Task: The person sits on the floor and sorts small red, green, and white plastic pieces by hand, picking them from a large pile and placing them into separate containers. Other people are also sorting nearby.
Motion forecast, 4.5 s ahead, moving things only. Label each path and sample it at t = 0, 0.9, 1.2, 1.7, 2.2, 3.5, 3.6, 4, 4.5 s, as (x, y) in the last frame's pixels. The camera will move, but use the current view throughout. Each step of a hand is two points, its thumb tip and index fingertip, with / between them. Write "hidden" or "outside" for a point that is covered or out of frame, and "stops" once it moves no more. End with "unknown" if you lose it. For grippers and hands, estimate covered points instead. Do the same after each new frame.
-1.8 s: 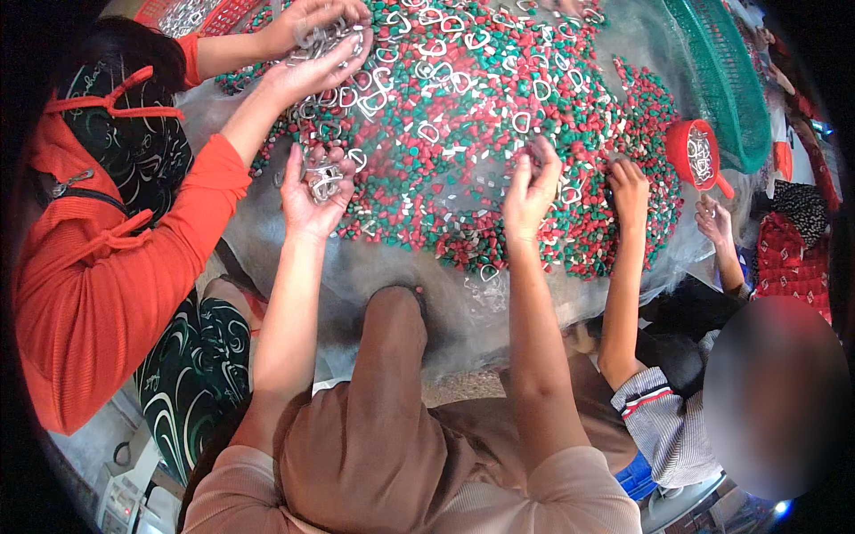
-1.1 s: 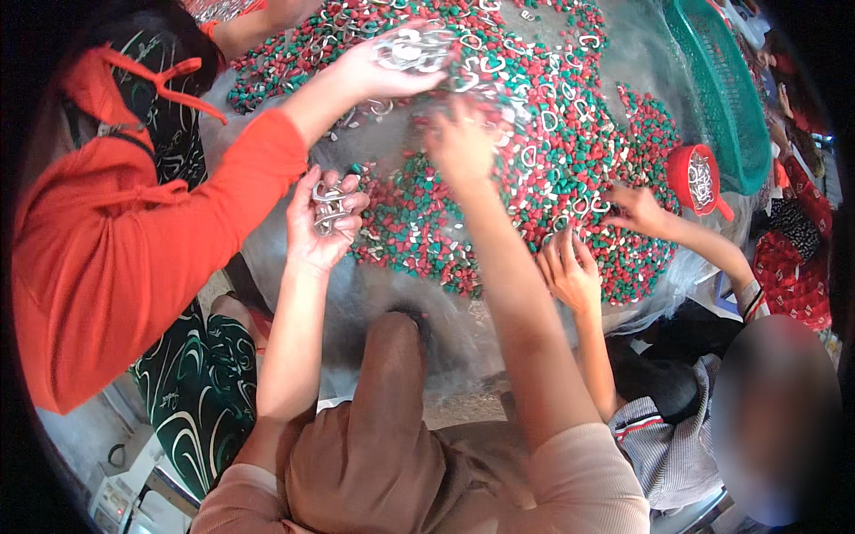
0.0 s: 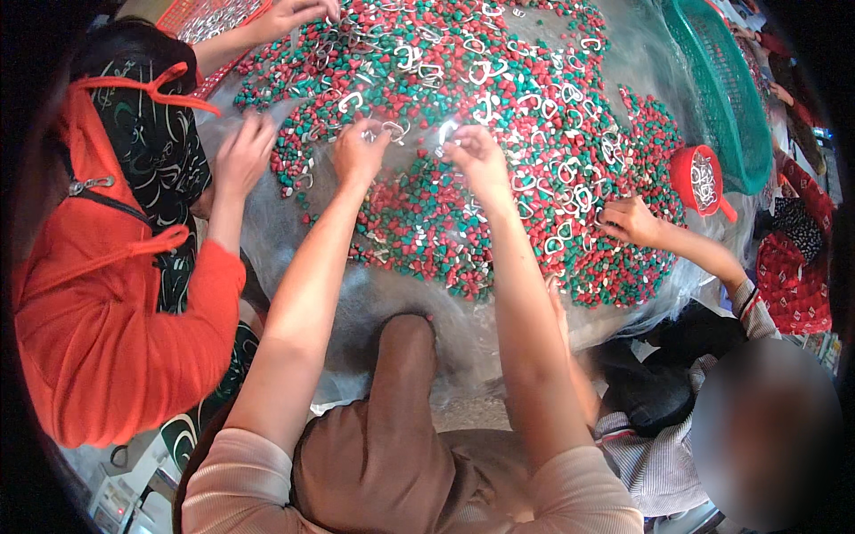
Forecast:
bunch of silver D-rings: (379, 132) (411, 178) (416, 175) (432, 161) (446, 177) (435, 183) stops
left hand: (387, 133)/(375, 126) (413, 142)/(433, 141) (413, 141)/(431, 141) (423, 124)/(440, 132) (442, 140)/(465, 147) (426, 145)/(444, 150) (425, 143)/(444, 149) (426, 142)/(444, 145) (420, 144)/(438, 147)
right hand: (446, 147)/(452, 138) (517, 117)/(511, 115) (488, 122)/(499, 122) (536, 108)/(540, 104) (529, 184)/(527, 174) (484, 75)/(499, 72) (497, 80)/(504, 78) (539, 56)/(537, 54) (605, 81)/(588, 76)

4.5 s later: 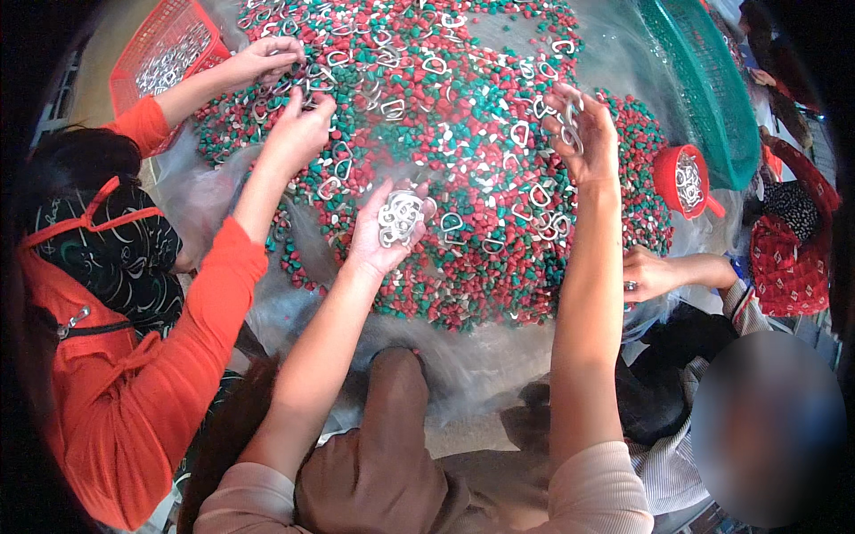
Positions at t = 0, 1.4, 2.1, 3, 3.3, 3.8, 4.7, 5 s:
bunch of silver D-rings: (399, 218) (422, 189) (456, 215) hidden hidden hidden hidden hidden
left hand: (385, 181)/(403, 183) (401, 153)/(423, 151) (433, 181)/(456, 175) (596, 79)/(597, 89) (550, 119)/(551, 126) (425, 142)/(432, 141) (501, 149)/(500, 147) (440, 37)/(437, 25)
right hand: (579, 93)/(560, 87) (514, 108)/(520, 103) (487, 308)/(500, 283) (515, 379)/(532, 355) (528, 351)/(541, 330) (487, 336)/(486, 319) (482, 274)/(483, 262) (476, 276)/(477, 262)

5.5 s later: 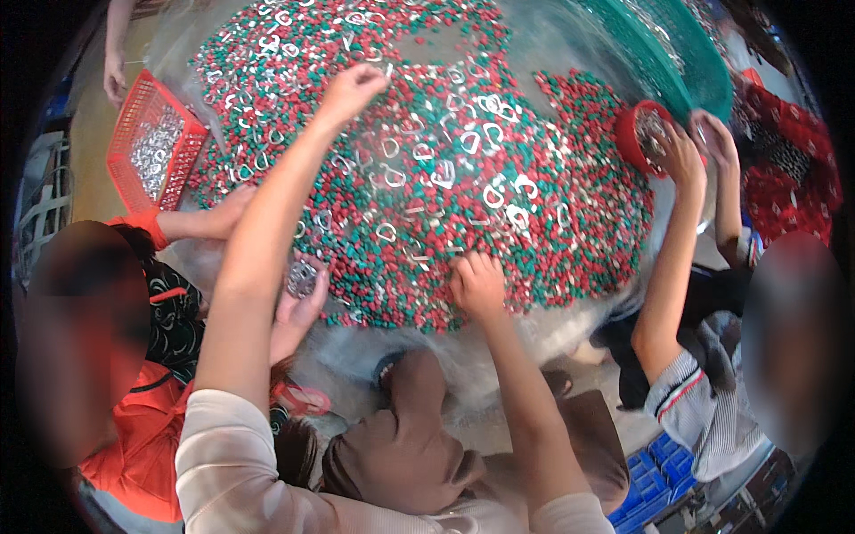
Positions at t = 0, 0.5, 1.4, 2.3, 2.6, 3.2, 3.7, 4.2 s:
bunch of silver D-rings: hidden hidden (518, 222) (499, 207) (488, 204) (465, 197) (476, 193) (483, 228)
left hand: (385, 81)/(384, 81) (426, 156)/(441, 142) (417, 113)/(414, 105) (403, 134)/(391, 127) (394, 132)/(377, 126) (355, 139)/(332, 132) (350, 150)/(337, 145) (341, 155)/(332, 154)
right hand: (456, 276)/(455, 263) (533, 261)/(542, 246) (512, 218)/(519, 213) (505, 183)/(493, 182) (438, 167)/(461, 171) (459, 173)/(459, 167) (467, 191)/(468, 185) (476, 231)/(473, 222)

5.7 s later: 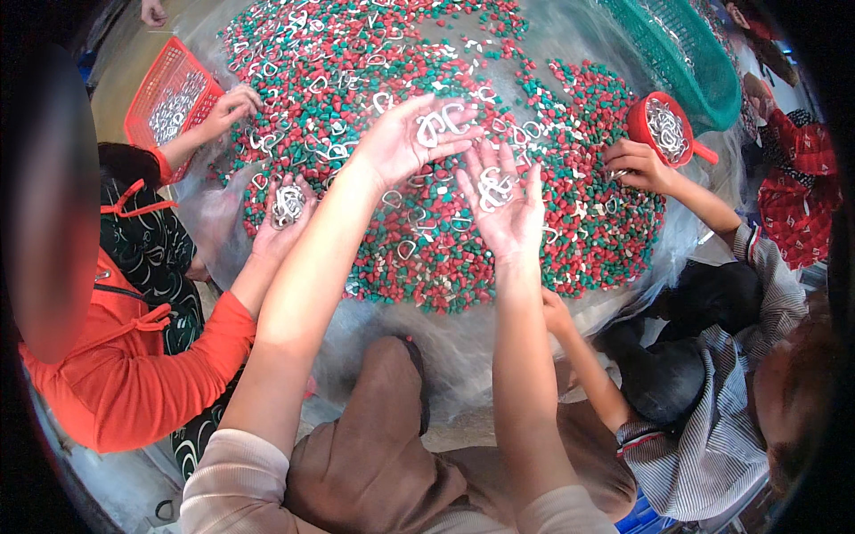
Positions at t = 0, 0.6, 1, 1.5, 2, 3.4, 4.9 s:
bunch of silver D-rings: (494, 188) (525, 146) hidden hidden hidden hidden hidden
bunch of silver D-rings: hidden hidden hidden hidden hidden (453, 112) (460, 172)
left hand: (430, 92)/(462, 105) (427, 131)/(447, 134) (429, 126)/(435, 124) (488, 119)/(489, 113) (386, 101)/(370, 101) (386, 152)/(381, 156) (407, 196)/(407, 187)
right hand: (542, 166)/(501, 145) (557, 139)/(540, 117) (581, 54)/(572, 51) (532, 114)/(527, 110) (500, 109)/(506, 97) (436, 125)/(439, 115) (453, 176)/(454, 167)

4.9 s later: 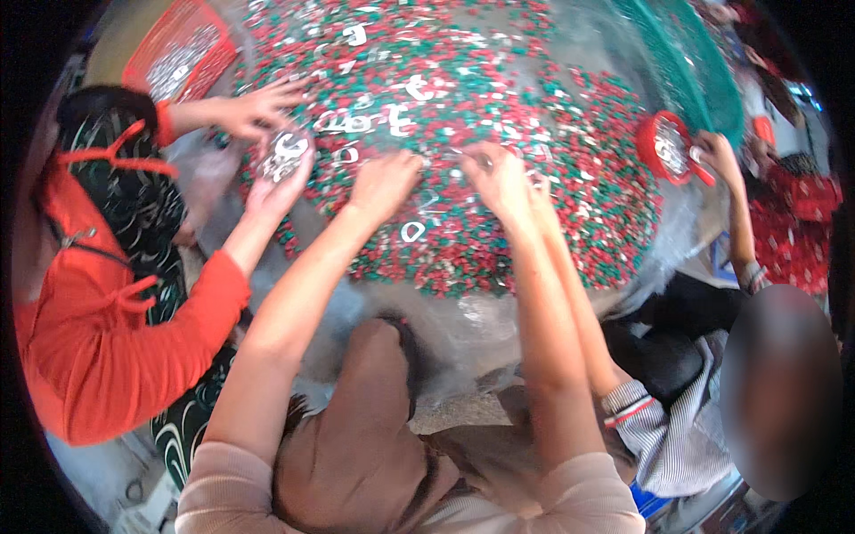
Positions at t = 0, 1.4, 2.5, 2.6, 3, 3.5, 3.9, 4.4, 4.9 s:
bunch of silver D-rings: (476, 158) (473, 175) (666, 141) hidden hidden hidden hidden hidden hidden
small bunch of silver D-rings: hidden hidden hidden hidden hidden (468, 142) (476, 134) (468, 136) (425, 146)
left hand: (417, 175)/(417, 166) (463, 140)/(465, 135) (410, 127)/(418, 112) (404, 126)/(413, 112) (492, 149)/(499, 139) (467, 154)/(457, 144) (472, 134)/(459, 118) (477, 146)/(477, 131) (415, 120)/(428, 128)
right hand: (468, 160)/(469, 152) (490, 142)/(473, 140) (673, 135)/(677, 131) (655, 115)/(660, 112) (590, 99)/(588, 91) (548, 156)/(549, 156) (544, 171)/(546, 170) (546, 165)/(547, 168) (582, 222)/(580, 222)

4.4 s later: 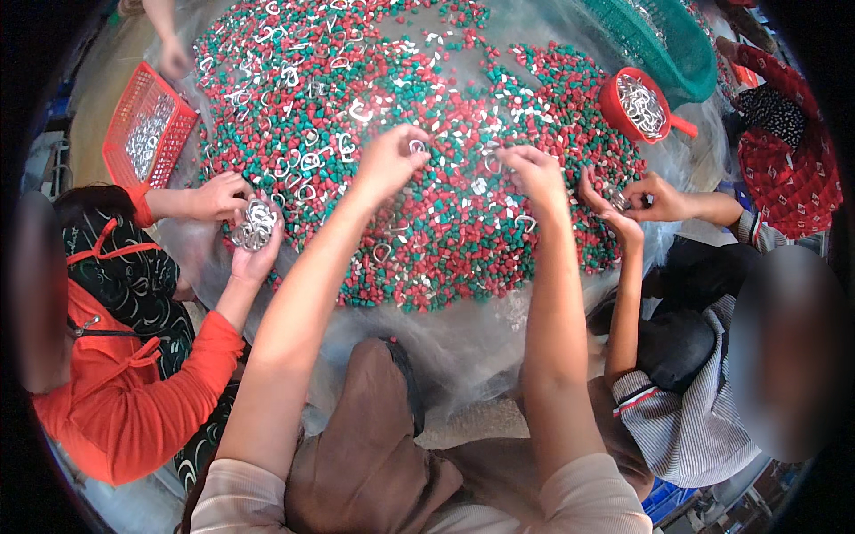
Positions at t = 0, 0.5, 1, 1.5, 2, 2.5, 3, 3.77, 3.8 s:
small bunch of silver D-rings: (417, 147) (367, 171) (526, 206) (415, 146) hidden hidden hidden (466, 179) (469, 175)
left hand: (428, 155)/(426, 140) (351, 149)/(365, 153) (528, 202)/(518, 191) (405, 126)/(430, 124) (343, 194)/(339, 194) (359, 190)/(354, 184) (409, 177)/(413, 160) (435, 211)/(439, 200) (423, 201)/(428, 196)
right hand: (503, 157)/(507, 160) (555, 208)/(554, 208) (520, 237)/(526, 229) (680, 83)/(677, 72) (405, 194)/(406, 188) (389, 162)/(380, 183) (405, 172)/(388, 170) (473, 147)/(464, 138) (476, 145)/(465, 136)

